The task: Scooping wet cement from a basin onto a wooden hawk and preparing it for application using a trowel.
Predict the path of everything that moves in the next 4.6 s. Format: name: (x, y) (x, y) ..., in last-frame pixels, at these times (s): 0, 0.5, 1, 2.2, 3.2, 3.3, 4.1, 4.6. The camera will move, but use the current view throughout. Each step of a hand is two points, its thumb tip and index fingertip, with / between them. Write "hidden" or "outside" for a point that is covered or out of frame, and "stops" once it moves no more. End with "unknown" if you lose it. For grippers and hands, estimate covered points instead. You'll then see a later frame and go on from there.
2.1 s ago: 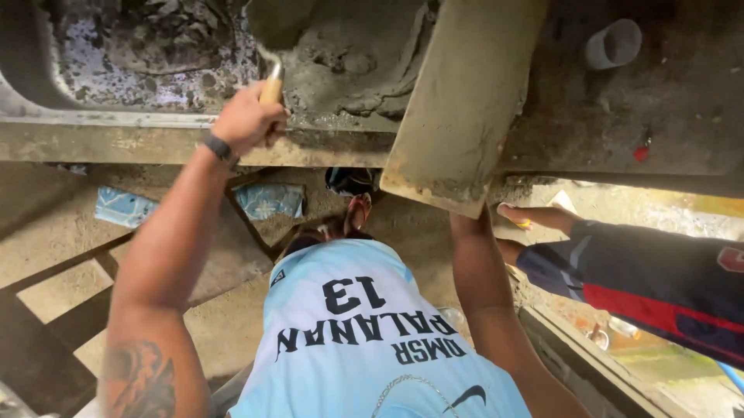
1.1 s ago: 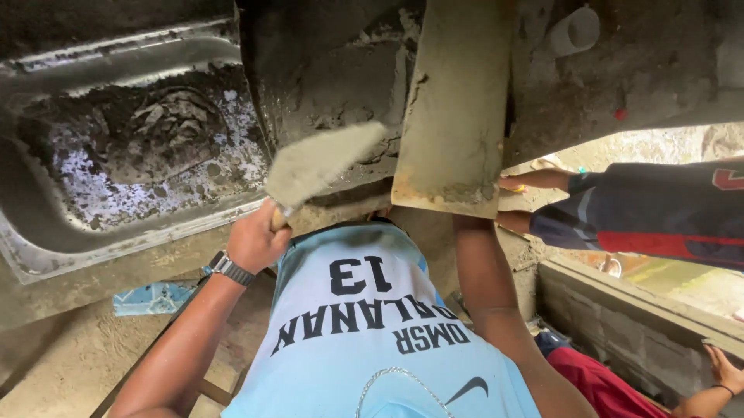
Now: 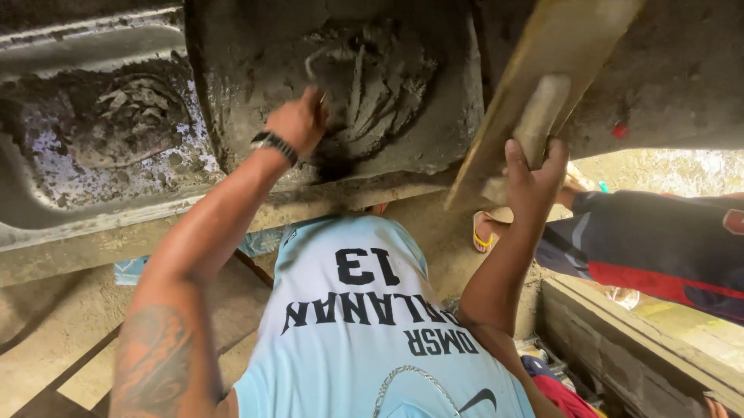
pointed metal trowel with wooden handle: (331, 58) (357, 116) (247, 110) (343, 112) (350, 87) (344, 89) (339, 106) (360, 108)
rectangular wooden hawk: (537, 99) (474, 116) (468, 118) (529, 112) stops
translucent plastic cup: (562, 34) (562, 34) (562, 34) (542, 33) (449, 41) (500, 27) (584, 43) (593, 38)
left hand: (325, 112)/(316, 104) (333, 148)/(329, 146) (249, 152)/(250, 153) (343, 165)/(341, 168) (357, 140)/(352, 138) (347, 139)/(338, 130) (332, 157)/(327, 156) (338, 157)/(331, 149)
right hand: (511, 145)/(532, 144) (472, 134)/(497, 128) (472, 134)/(500, 125) (514, 54)/(584, 3) (435, 57)/(465, 12) (466, 32)/(487, 10) (556, 50)/(619, 29) (484, 129)/(487, 118)

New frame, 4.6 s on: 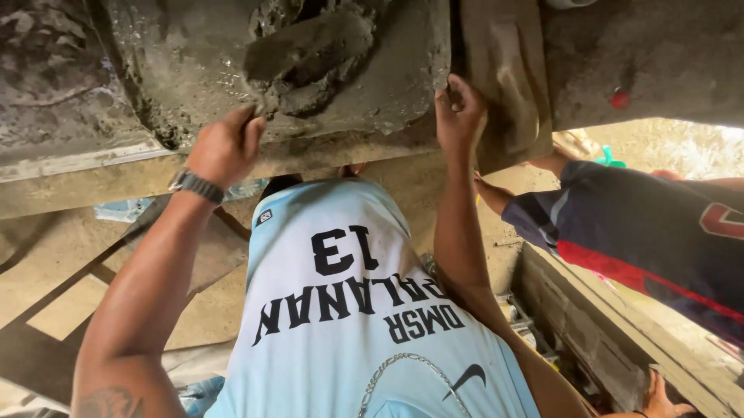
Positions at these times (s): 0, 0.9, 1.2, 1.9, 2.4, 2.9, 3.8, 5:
pointed metal trowel with wooden handle: (285, 58) (290, 37) (305, 5) (273, 75) (246, 49) (82, 33) (307, 12) (286, 10)
left hand: (256, 120)/(253, 108) (260, 70)/(275, 88) (281, 36)/(274, 1) (248, 146)/(244, 123) (219, 90)/(218, 121) (103, 67)/(122, 87) (287, 78)/(275, 77) (255, 54)/(270, 68)

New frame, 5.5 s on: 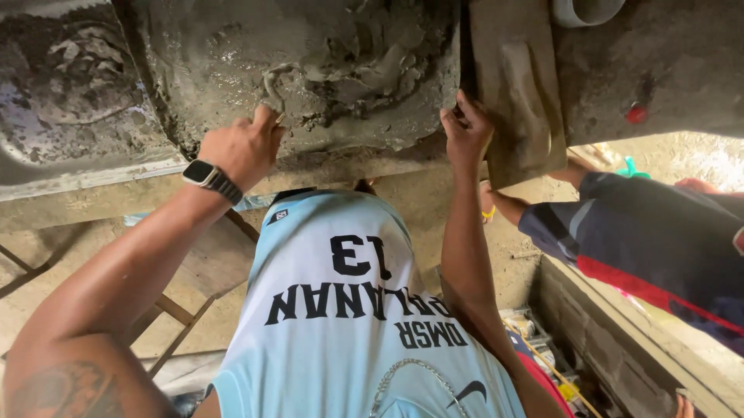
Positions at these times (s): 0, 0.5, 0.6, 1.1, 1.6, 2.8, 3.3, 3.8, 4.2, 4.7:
pointed metal trowel with wooden handle: (302, 84) (337, 80) (310, 76) (238, 104) (326, 62) hidden (314, 4) (358, 87) (187, 26) (323, 24)
left hand: (282, 130)/(269, 129) (310, 121)/(306, 129) (275, 113)/(271, 121) (223, 152)/(236, 162) (304, 108)/(300, 128) unknown

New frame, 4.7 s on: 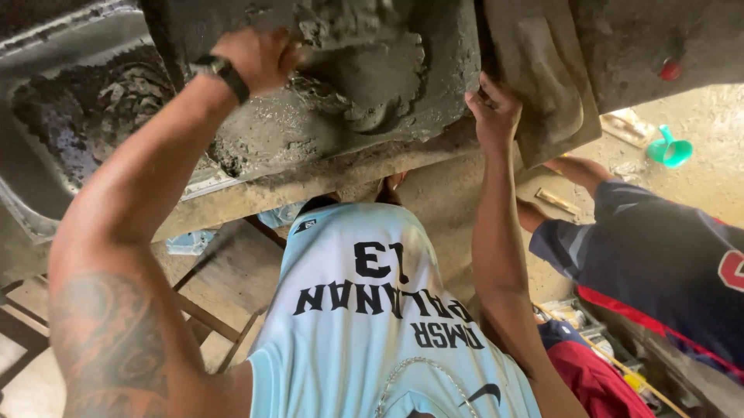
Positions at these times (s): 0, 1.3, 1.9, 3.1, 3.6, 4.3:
pointed metal trowel with wooden handle: (337, 26) (239, 46) (211, 88) (310, 50) (307, 53) (306, 24)
left hand: (302, 55)/(281, 66) (223, 79)/(233, 92) (223, 141)/(211, 155) (301, 125)/(292, 123) (284, 96)/(281, 101) (284, 65)/(280, 65)

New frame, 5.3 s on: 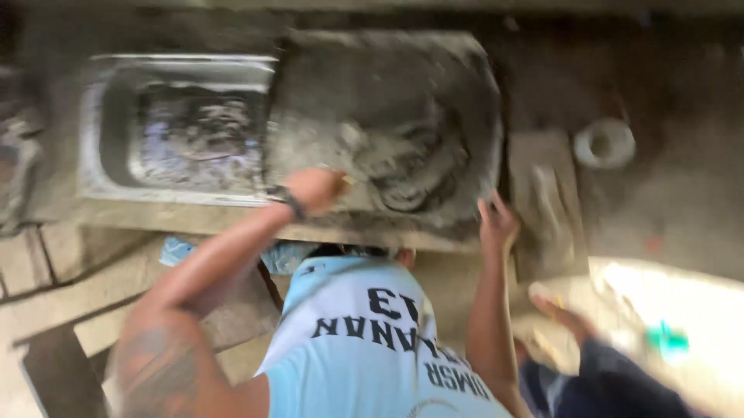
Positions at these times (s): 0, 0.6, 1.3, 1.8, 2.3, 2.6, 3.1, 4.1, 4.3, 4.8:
pointed metal trowel with wooden handle: (372, 151) (387, 125) (363, 144) (378, 113) (431, 149) (406, 139) (386, 141) (388, 168) (370, 145) (340, 144)
left hand: (341, 187)/(336, 184) (394, 106)/(380, 109) (330, 153)/(332, 155) (334, 87)/(332, 88) (442, 143)/(433, 127) (389, 115)/(383, 102) (341, 162)/(345, 159) (359, 191)/(347, 190) (334, 176)/(326, 176) (295, 173)/(287, 168)

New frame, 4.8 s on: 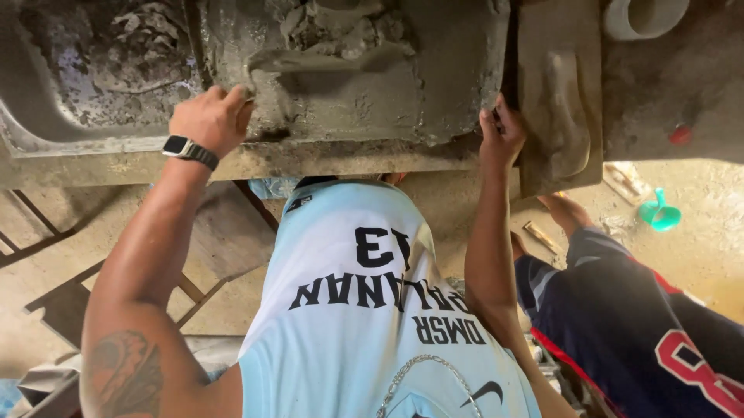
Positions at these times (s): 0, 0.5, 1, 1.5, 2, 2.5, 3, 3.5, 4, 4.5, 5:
pointed metal trowel with wooden handle: (296, 60) (312, 3) (339, 44) (340, 25) (220, 28) (345, 39) (328, 32) (198, 28) (347, 43) (331, 60) (375, 6)
left hand: (249, 109)/(236, 104) (276, 50)/(280, 60) (298, 102)/(298, 75) (306, 75)/(303, 72) (220, 85)/(219, 86) (304, 94)/(305, 68) (293, 78)/(291, 75) (205, 89)/(199, 88) (311, 103)/(312, 73) (303, 116)/(297, 117) (333, 78)/(336, 53)

